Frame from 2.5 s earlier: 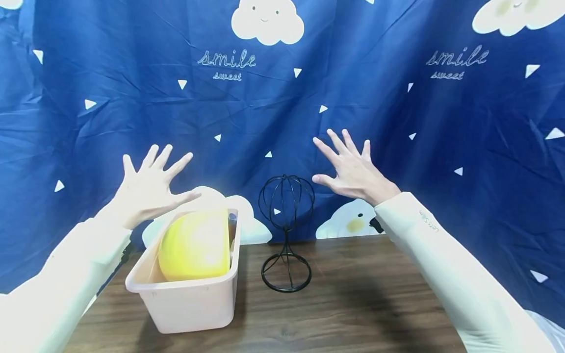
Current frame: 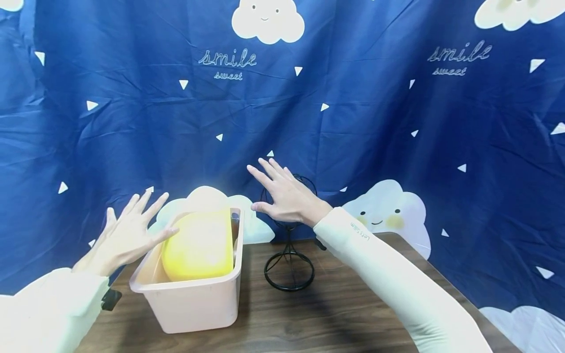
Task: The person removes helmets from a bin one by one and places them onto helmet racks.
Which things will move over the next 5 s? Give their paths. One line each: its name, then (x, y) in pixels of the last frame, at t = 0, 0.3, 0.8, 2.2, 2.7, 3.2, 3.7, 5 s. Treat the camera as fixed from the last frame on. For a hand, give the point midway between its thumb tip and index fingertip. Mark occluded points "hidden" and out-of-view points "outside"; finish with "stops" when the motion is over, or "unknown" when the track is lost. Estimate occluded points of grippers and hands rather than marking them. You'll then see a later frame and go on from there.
yellow hard hat: (199, 245) (199, 245) (199, 245) (199, 245) (196, 246) (196, 246) (196, 246) (203, 223)
left hand: (178, 210) (176, 219) (170, 231) (161, 263) stops
right hand: (256, 185) (253, 190) (244, 201) (229, 224) (224, 234) (223, 242) (225, 239) (238, 210)

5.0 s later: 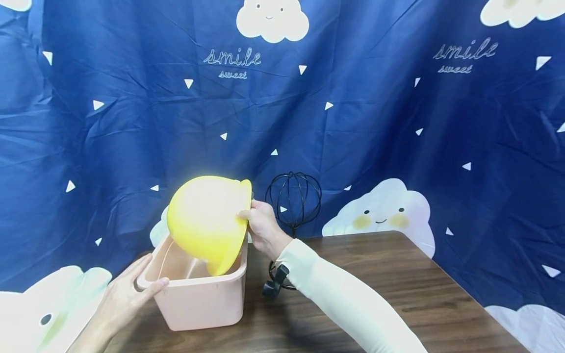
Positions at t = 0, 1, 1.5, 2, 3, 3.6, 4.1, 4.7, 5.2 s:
yellow hard hat: (209, 221) (247, 164) (276, 154) (291, 162) (292, 189) stops
right hand: (243, 208) (288, 160) (316, 153) (329, 164) (331, 195) (334, 195) (332, 197) (332, 198) (335, 200)

